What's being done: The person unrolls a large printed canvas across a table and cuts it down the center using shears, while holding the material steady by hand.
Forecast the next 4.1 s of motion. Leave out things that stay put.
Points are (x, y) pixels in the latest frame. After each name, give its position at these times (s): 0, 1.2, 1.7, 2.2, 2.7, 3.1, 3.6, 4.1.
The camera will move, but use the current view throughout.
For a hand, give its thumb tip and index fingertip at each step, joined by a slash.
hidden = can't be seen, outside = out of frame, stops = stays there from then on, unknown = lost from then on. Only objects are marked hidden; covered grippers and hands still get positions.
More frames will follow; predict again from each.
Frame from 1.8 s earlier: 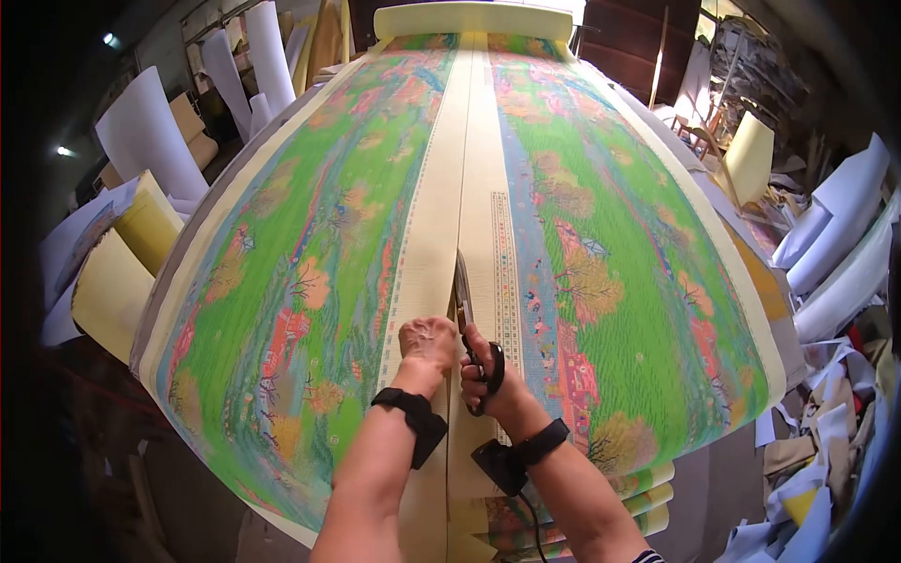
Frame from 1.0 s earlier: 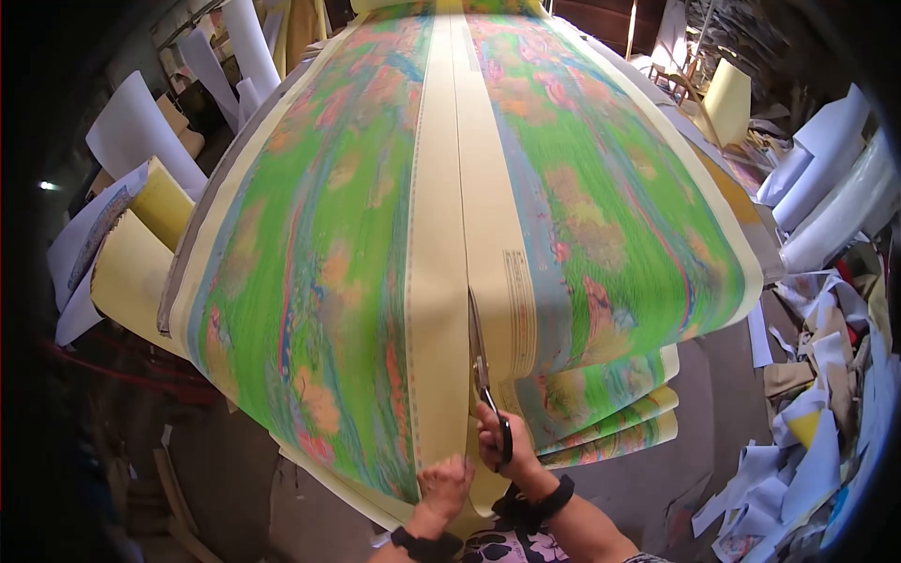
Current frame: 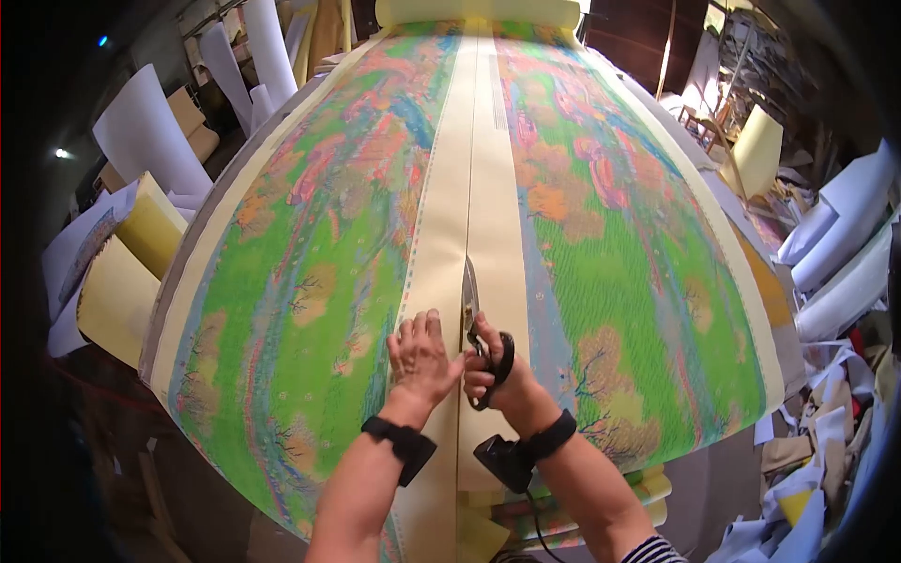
black-handled shears: (476, 329) (484, 266) (482, 131) (487, 128) (494, 136) (496, 136) (494, 98) (487, 72)
large printed canvas: (462, 253) (476, 161) (476, 117) (478, 117) (482, 136) (485, 122) (486, 72) (482, 65)
left hand: (463, 353)/(436, 323) (458, 352)/(448, 355) (458, 370)/(455, 357) (474, 150)/(464, 132) (472, 153)/(472, 155) (480, 150)/(474, 155) (484, 161)/(477, 162) (481, 182)/(478, 187)
right hand: (485, 314)/(477, 354) (479, 287)/(485, 311) (481, 127)/(483, 148) (487, 121)/(484, 142) (497, 134)/(493, 152) (497, 139)/(496, 154) (493, 99)/(495, 109) (485, 68)/(487, 80)

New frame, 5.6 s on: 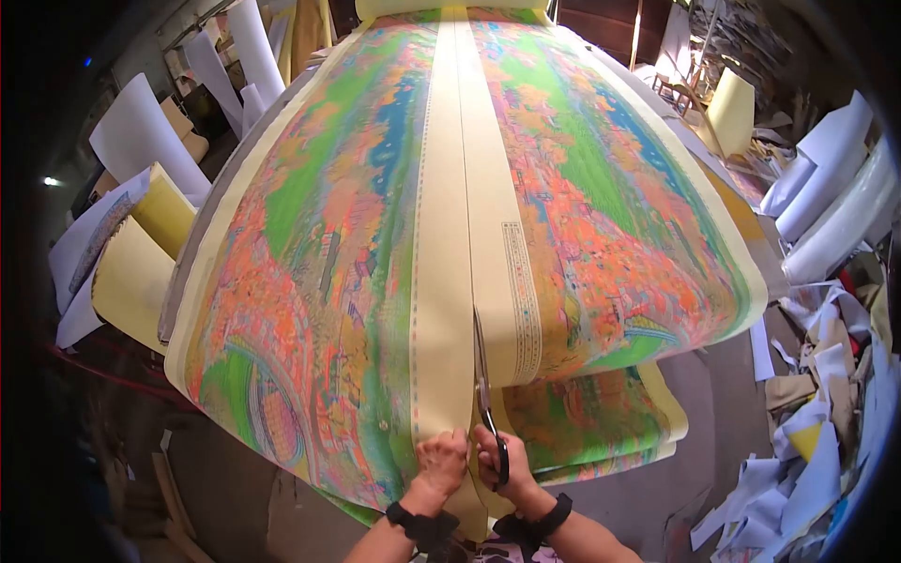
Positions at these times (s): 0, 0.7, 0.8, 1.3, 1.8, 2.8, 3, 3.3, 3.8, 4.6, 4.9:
black-handled shears: (486, 397) (468, 163) (470, 164) (475, 160) (475, 162) (464, 76) (463, 67) (450, 67) (447, 73) (450, 54) (447, 41)
large printed canvas: (465, 246) (457, 135) (458, 127) (462, 127) (463, 107) (457, 59) (456, 53) (444, 52) (441, 63) (445, 41) (443, 47)
left hand: (468, 441)/(458, 446) (468, 409)/(465, 408) (463, 331)/(451, 337) (458, 184)/(453, 181) (462, 180)/(454, 184) unknown
right hand: (481, 428)/(486, 448) (467, 158)/(472, 182) (471, 158)/(472, 184) (481, 152)/(477, 177) (477, 168)/(477, 187) unknown

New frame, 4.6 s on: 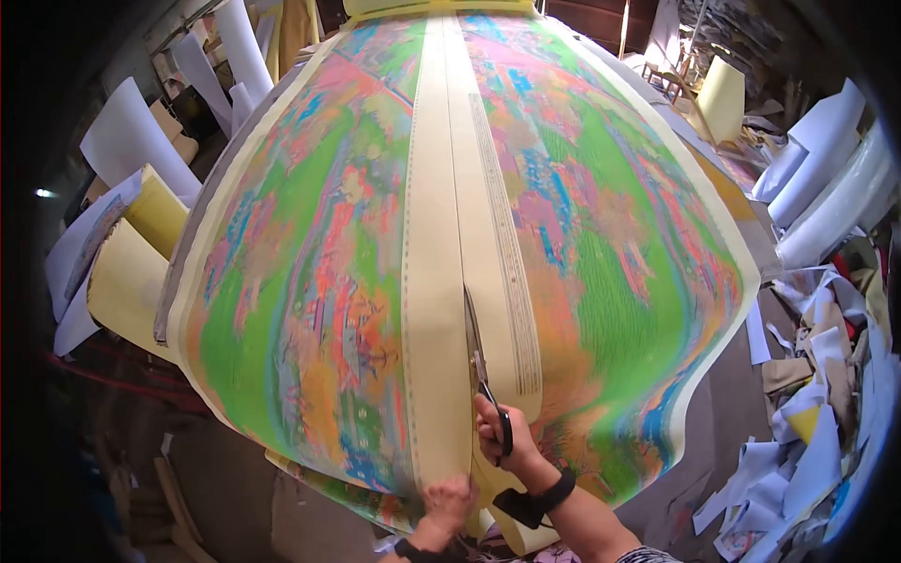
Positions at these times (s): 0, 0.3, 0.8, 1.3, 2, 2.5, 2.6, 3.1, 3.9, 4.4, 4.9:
black-handled shears: (480, 370) (463, 223) (450, 179) (452, 186) (451, 141) (443, 77) (443, 72) (437, 64) (438, 71) (437, 44) (434, 33)
large printed canvas: (459, 246) (451, 186) (441, 125) (444, 144) (441, 87) (440, 93) (439, 89) (430, 52) (432, 42) stops
left hand: (471, 481)/(463, 488) (468, 464)/(464, 464) (448, 215)/(427, 191) (433, 212)/(431, 214) (447, 211)/(439, 215) (441, 261)/(441, 258) (441, 245)/(438, 245) (435, 83)/(425, 75) (430, 92)/(426, 93) (434, 106)/(428, 107) (430, 104)/(426, 109)
right hand: (484, 396)/(484, 421) (461, 227)/(466, 253) (454, 165)/(451, 196) (456, 183)/(452, 210) (451, 150)/(452, 165) (441, 75)/(444, 89) (440, 69)/(443, 84) (441, 57)/(438, 70) (437, 74)/(437, 82) (437, 45)/(440, 51) (433, 30)/(435, 39)

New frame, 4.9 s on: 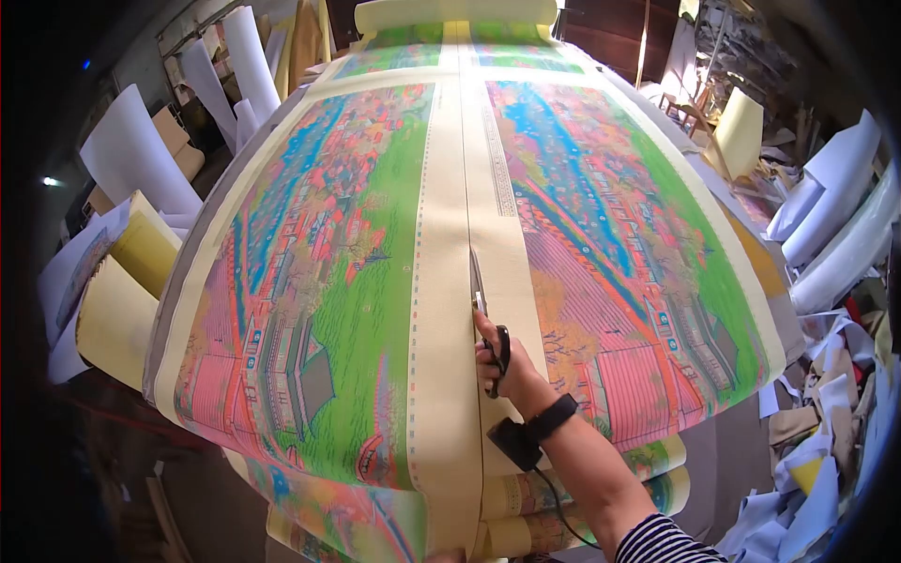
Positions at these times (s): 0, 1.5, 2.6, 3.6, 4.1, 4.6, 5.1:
black-handled shears: (483, 317) (487, 219) (475, 111) (475, 91) (486, 47) (489, 37) (490, 35)
large printed canvas: (465, 256) (470, 162) (466, 104) (473, 74) (481, 78) (472, 28) (484, 32)
left hand: (471, 559)/(462, 553) (476, 325)/(468, 334) (462, 142)/(457, 134) (461, 124)/(457, 125) (467, 158)/(464, 159) (490, 49)/(482, 45) (480, 47)/(477, 51)
right hand: (482, 310)/(486, 344) (486, 237)/(492, 253) (480, 108)/(477, 120) (471, 95)/(475, 98) (484, 45)/(487, 53) (496, 34)/(494, 38) (491, 34)/(490, 42)

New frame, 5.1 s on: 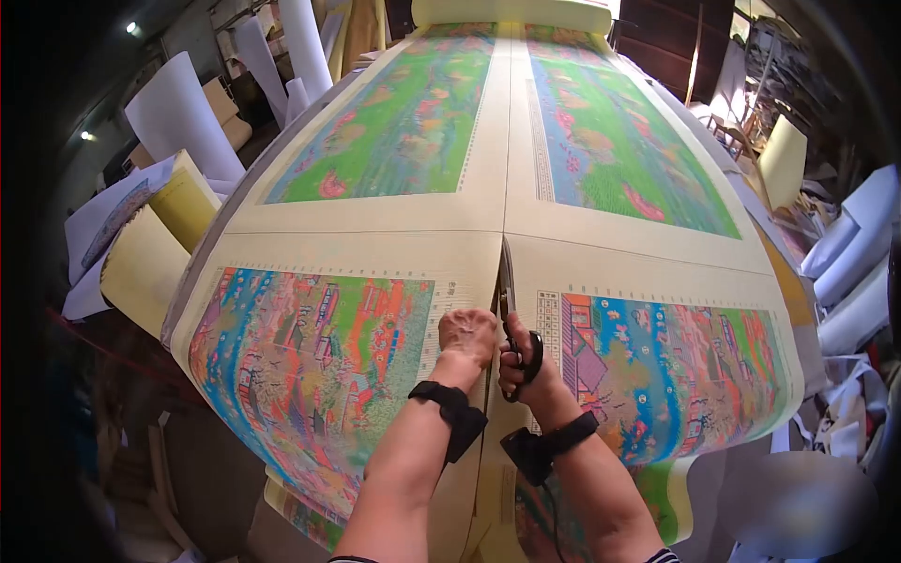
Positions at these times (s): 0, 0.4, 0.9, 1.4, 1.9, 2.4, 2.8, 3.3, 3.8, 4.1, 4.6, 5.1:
black-handled shears: (511, 317) (517, 303) (523, 173) (524, 123) (526, 121) (525, 120) (522, 101) (514, 75) (515, 69) (516, 71) (515, 67) (511, 48)
large printed canvas: (498, 246) (507, 211) (511, 129) (526, 116) (514, 120) (513, 102) (512, 78) (506, 84) (509, 68) (508, 73) (507, 58) (504, 42)
left hand: (486, 324)/(479, 330) (495, 331)/(485, 336) (505, 336)/(496, 339) (506, 279)/(497, 283) (517, 145)/(508, 145) (514, 148)/(508, 147) (517, 154)/(511, 155) (509, 196)/(508, 201) (512, 87)/(505, 76) (508, 89)/(505, 90) (507, 82)/(504, 84) (510, 92)/(506, 92)
right hand: (516, 316)/(510, 347) (520, 322)/(517, 349) (523, 178)/(524, 199) (519, 118)/(522, 137) (529, 116)/(524, 130) (525, 122)/(526, 134) (522, 104)/(524, 112) (512, 73)/(515, 83) (517, 63)/(514, 74) (520, 68)/(517, 77) (516, 69)/(516, 74) (511, 49)/(513, 54)

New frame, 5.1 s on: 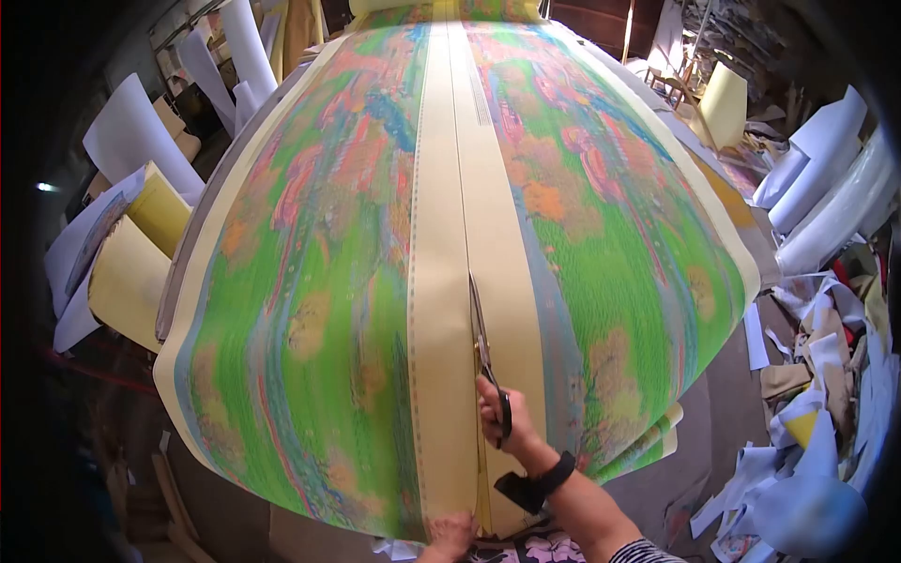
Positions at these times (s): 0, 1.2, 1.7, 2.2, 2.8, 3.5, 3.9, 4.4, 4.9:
black-handled shears: (484, 359) (478, 221) (476, 214) (471, 112) (466, 85) (468, 84) (467, 87) (467, 48) (462, 32)
large printed canvas: (460, 246) (462, 179) (464, 140) (460, 91) (459, 67) (462, 74) (461, 52) (457, 28) (456, 22)
left hand: (478, 521)/(469, 519) (456, 237)/(455, 239) (463, 234)/(456, 237) (467, 243)/(457, 247) (455, 124)/(444, 121) (460, 102)/(455, 104) (462, 103)/(458, 105) (467, 108)/(459, 111) (459, 79)/(451, 81)
right hand: (484, 379)/(489, 404) (483, 218)/(478, 246) (475, 231)/(479, 247) (468, 117)/(472, 129) (466, 79)/(465, 96) (470, 83)/(469, 94) (467, 92)/(468, 98) (467, 50)/(469, 56) (461, 29)/(463, 38)

